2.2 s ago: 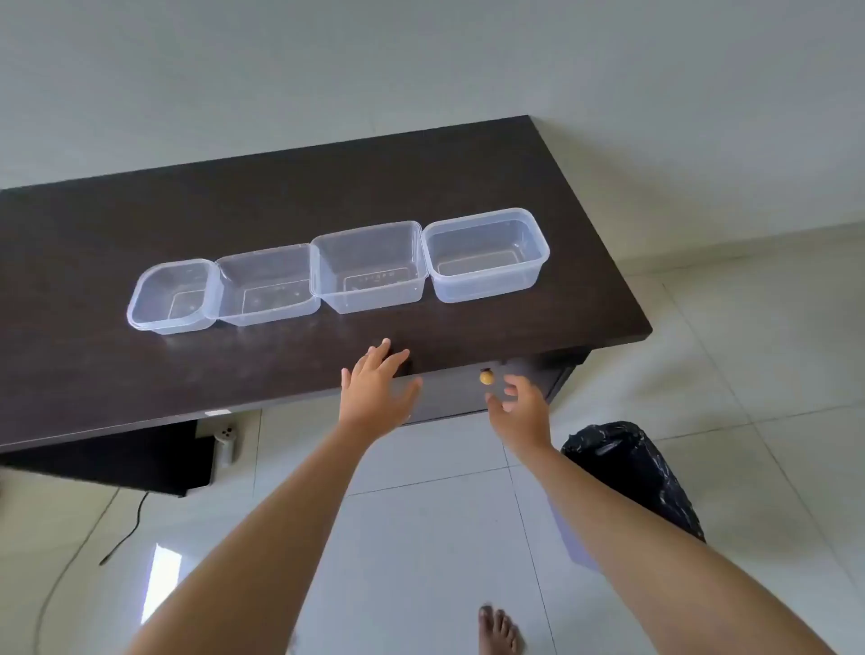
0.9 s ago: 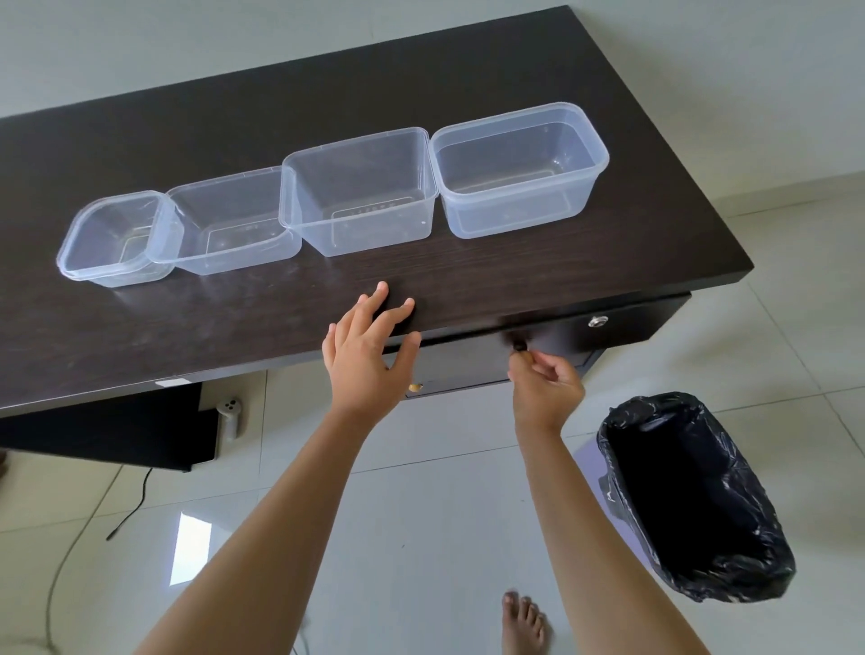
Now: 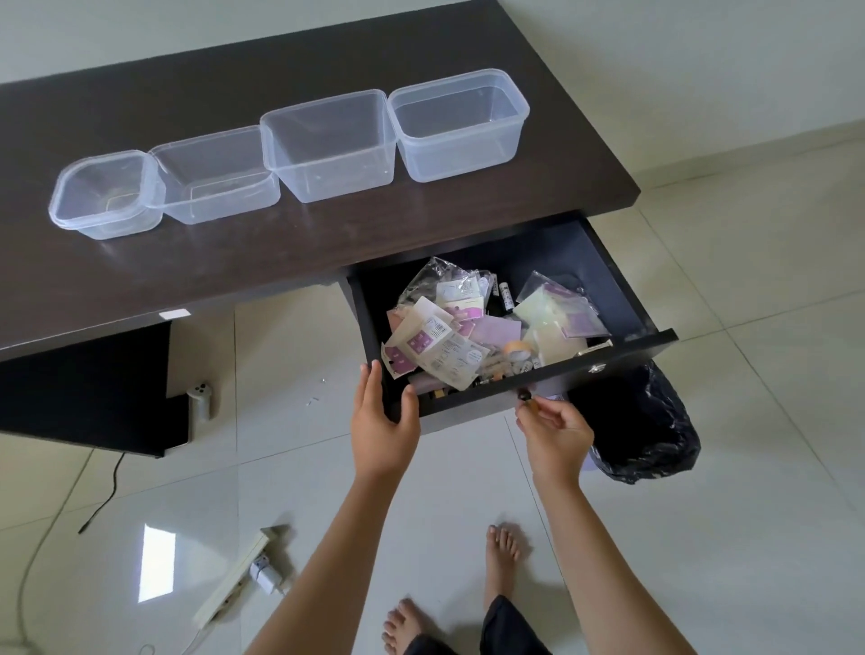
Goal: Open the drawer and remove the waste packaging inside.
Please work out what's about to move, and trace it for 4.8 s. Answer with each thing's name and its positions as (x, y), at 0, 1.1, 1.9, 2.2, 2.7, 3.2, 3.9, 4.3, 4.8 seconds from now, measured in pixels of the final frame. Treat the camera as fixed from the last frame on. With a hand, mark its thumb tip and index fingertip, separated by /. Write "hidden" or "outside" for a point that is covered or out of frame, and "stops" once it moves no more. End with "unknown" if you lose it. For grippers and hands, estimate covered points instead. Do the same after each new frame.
dark desk drawer: (503, 320) (504, 337) (503, 346) stops
bunch of clear plastic wrappers: (459, 317) (459, 317) (459, 317) (459, 317) (500, 339) (508, 337) (538, 315) (682, 282) (853, 325)
left hand: (406, 387)/(375, 360) (422, 448)/(392, 412) (481, 410)/(429, 364) (505, 406)/(445, 316) (492, 378)/(477, 349) (472, 380)/(497, 352) (496, 371)/(515, 329) (611, 334)/(640, 292) (766, 364)/(777, 332)
right hand: (519, 408)/(528, 400) (537, 457)/(548, 450) (573, 383)/(596, 345) (540, 404)/(555, 309) (538, 373)/(541, 353) (546, 364)/(542, 363) (583, 347)/(579, 339) (705, 325)/(709, 300) outside

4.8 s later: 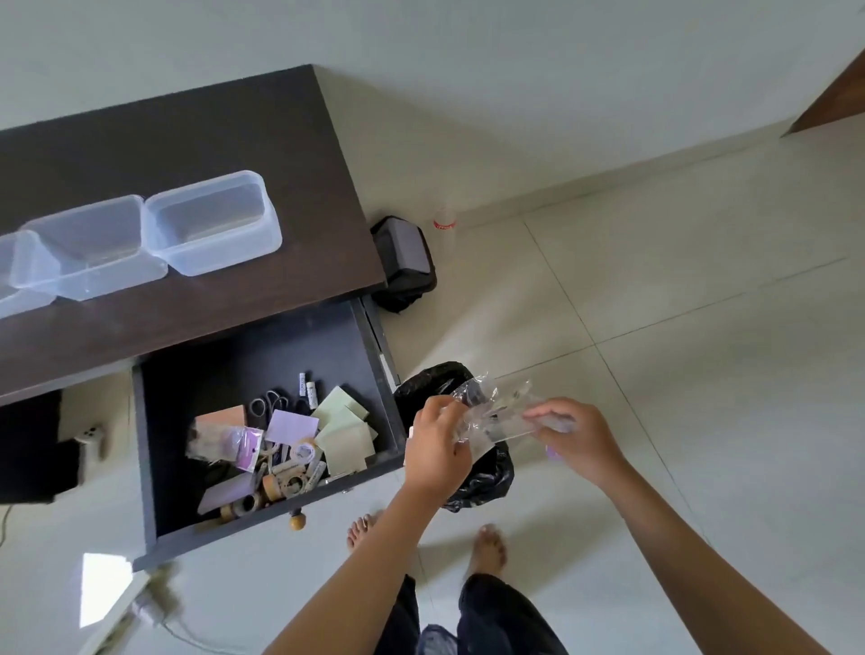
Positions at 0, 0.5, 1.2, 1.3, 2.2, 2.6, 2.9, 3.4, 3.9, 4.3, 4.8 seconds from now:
bunch of clear plastic wrappers: (493, 416) (493, 426) (463, 455) (464, 455) (458, 422) (451, 431) (453, 446) stops
clear packet with purple label: (227, 444) (227, 444) (227, 444) (227, 444) (227, 444) (227, 444) (227, 444) (227, 444) (223, 443) (223, 451) (346, 419)
left hand: (449, 443)/(467, 412) (465, 441)/(471, 424) (466, 449)/(427, 426) (468, 445)/(424, 423) (475, 419)/(439, 395) (467, 414)/(444, 398) (447, 416)/(440, 402) (269, 484)/(249, 464) (212, 519)/(167, 482) (207, 522)/(165, 484) (299, 495)/(262, 465)
right hand: (527, 428)/(525, 420) (515, 424)/(514, 411) (474, 433)/(483, 414) (472, 433)/(485, 415) (507, 421)/(509, 407) (505, 424)/(506, 410) (482, 421)/(481, 409) (334, 428)/(329, 419) (238, 451)/(241, 422) (255, 439)/(240, 443) (372, 422)/(360, 410)

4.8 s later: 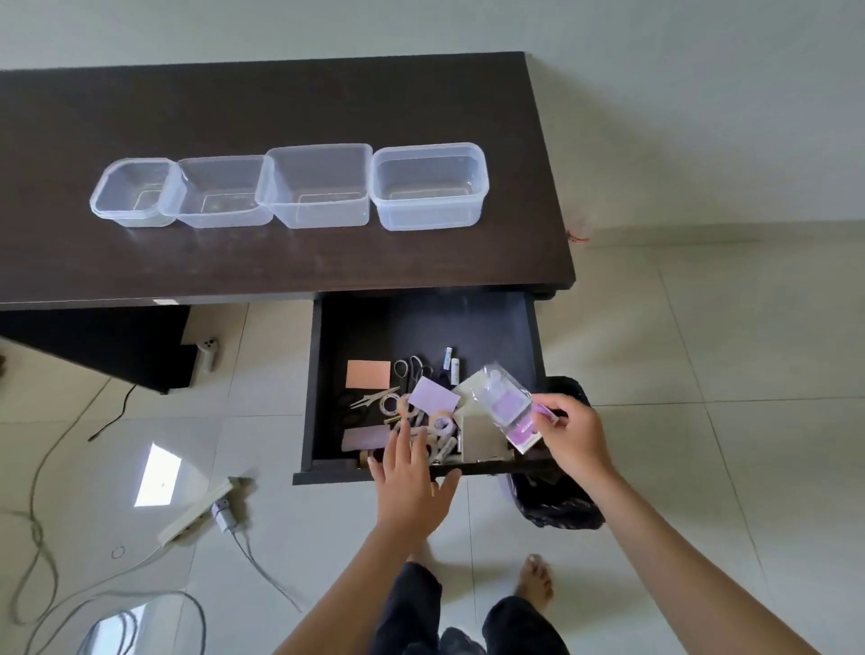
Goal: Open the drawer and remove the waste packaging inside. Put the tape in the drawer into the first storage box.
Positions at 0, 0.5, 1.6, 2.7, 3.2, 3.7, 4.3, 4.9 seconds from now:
clear packet with purple label: (511, 405) (619, 456) hidden hidden hidden hidden hidden hidden
bunch of orange tape rolls: (435, 429) (435, 429) (435, 429) (425, 431) (408, 399) (408, 400) (407, 411) (417, 412)
mauve sticky note pad: (365, 438) (365, 438) (395, 439) (376, 387) stops
left hand: (456, 463)/(421, 423) (538, 469)/(531, 447) (417, 443)/(401, 418) (369, 413)/(367, 380) (389, 450)/(380, 419) (390, 459)/(392, 433) (380, 443)/(385, 433) (382, 446)/(387, 434)
right hand: (538, 416)/(528, 401) (648, 473)/(635, 465) (486, 424)/(482, 413) (432, 441)/(430, 420) (419, 411)/(395, 377) (428, 417)/(403, 399) (420, 410)/(403, 405) (423, 418)/(412, 401)

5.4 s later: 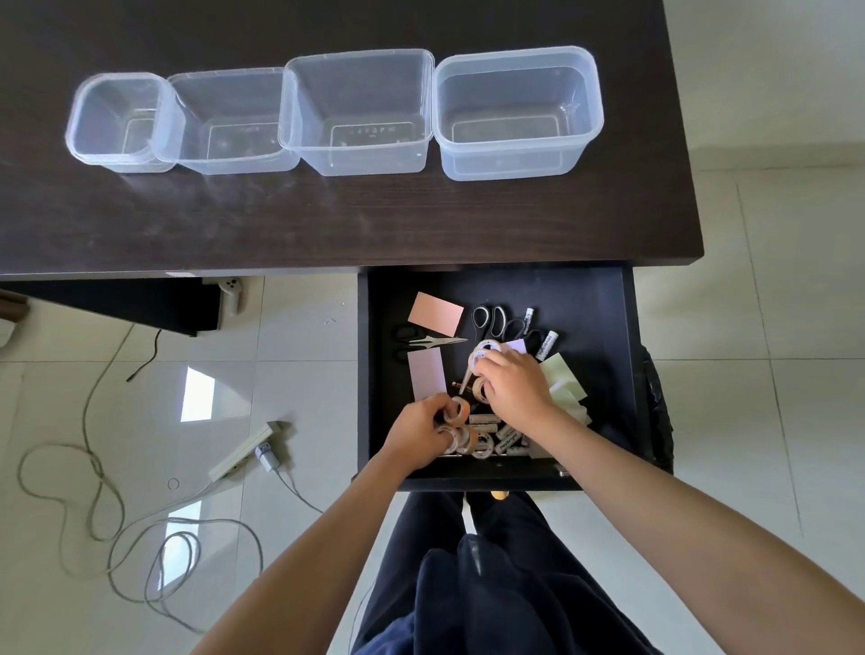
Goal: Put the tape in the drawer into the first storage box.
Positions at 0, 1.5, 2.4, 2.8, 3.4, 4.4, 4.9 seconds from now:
bunch of orange tape rolls: (454, 425) (454, 422) (430, 423) (412, 406) (216, 315) (105, 118) (110, 131)
bunch of orange tape rolls: (484, 369) (489, 382) (476, 430) (518, 381) (295, 277) (142, 123) (140, 126)
left hand: (451, 430)/(453, 420) (447, 428)/(454, 419) (427, 425)/(429, 415) (408, 411)/(404, 405) (207, 322)/(203, 317) (75, 117)/(83, 111) (74, 124)/(86, 105)
right hand: (502, 391)/(485, 382) (488, 385)/(470, 359) (478, 429)/(467, 422) (526, 386)/(512, 377) (286, 281)/(274, 272) (121, 106)/(117, 109) (113, 109)/(101, 103)

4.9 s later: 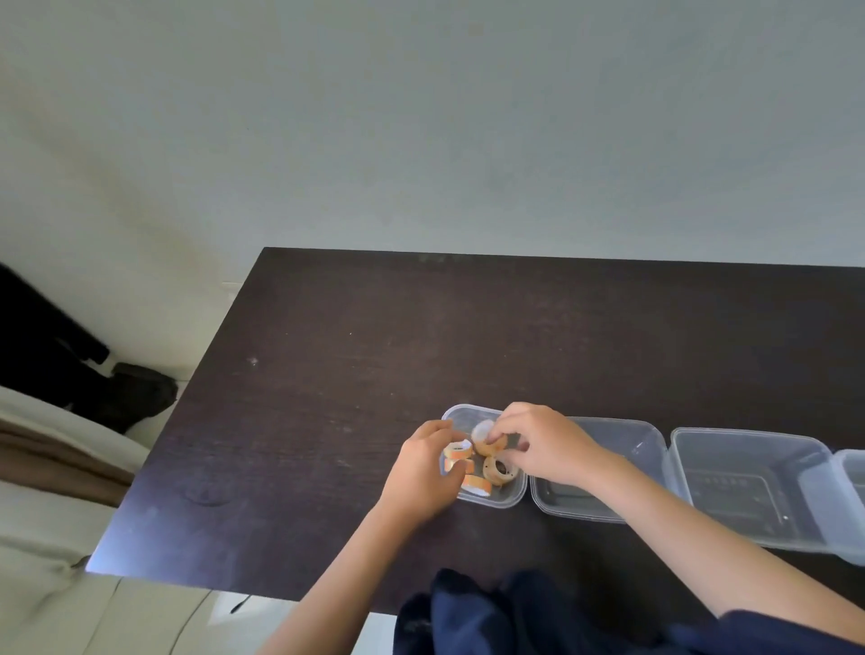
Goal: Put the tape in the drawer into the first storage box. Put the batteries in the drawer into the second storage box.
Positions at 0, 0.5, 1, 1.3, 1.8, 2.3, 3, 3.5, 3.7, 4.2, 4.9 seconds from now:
left hand: (461, 463)/(463, 439) (472, 532)/(461, 488) outside outside outside outside outside outside outside outside outside
right hand: (500, 453)/(485, 444) (544, 581)/(532, 551) outside outside outside outside outside outside outside outside outside

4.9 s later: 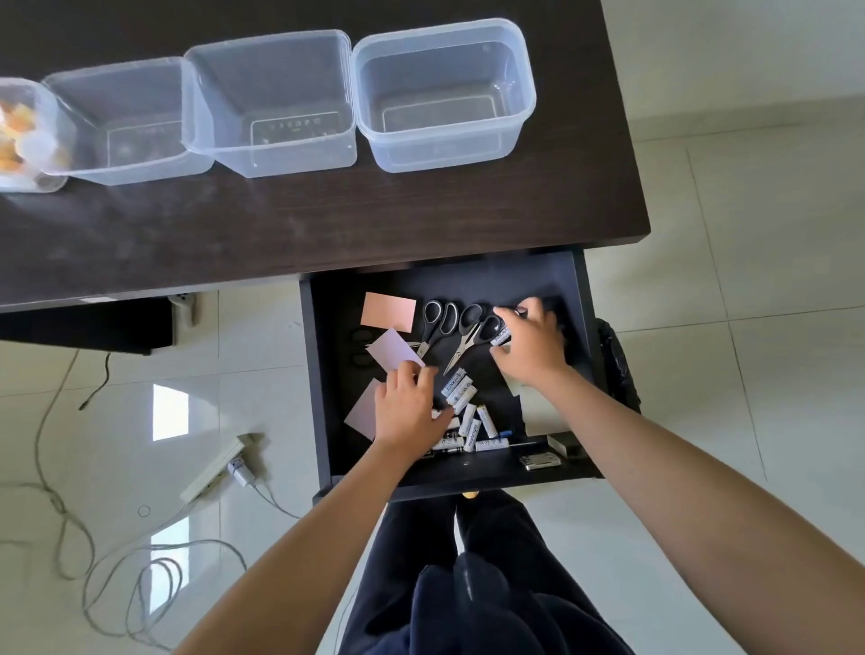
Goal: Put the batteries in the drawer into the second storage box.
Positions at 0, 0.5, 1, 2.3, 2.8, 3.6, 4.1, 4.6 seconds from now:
bunch of white batteries: (466, 419) (462, 418) (465, 425) (460, 430) (463, 435) (455, 436) (460, 438) (462, 439)
left hand: (452, 403)/(431, 364) (451, 436)/(440, 391) (435, 444)/(440, 421) (445, 450)/(444, 425) (449, 449)/(449, 423) (439, 454)/(442, 430) (447, 458)/(452, 446) (442, 460)/(446, 450)
right hand: (495, 348)/(498, 314) (492, 350)/(500, 334) (508, 350)/(504, 348) (501, 422)/(467, 404) (493, 429)/(476, 421) (474, 455)/(466, 432) (477, 458)/(473, 436) (481, 460)/(475, 436)

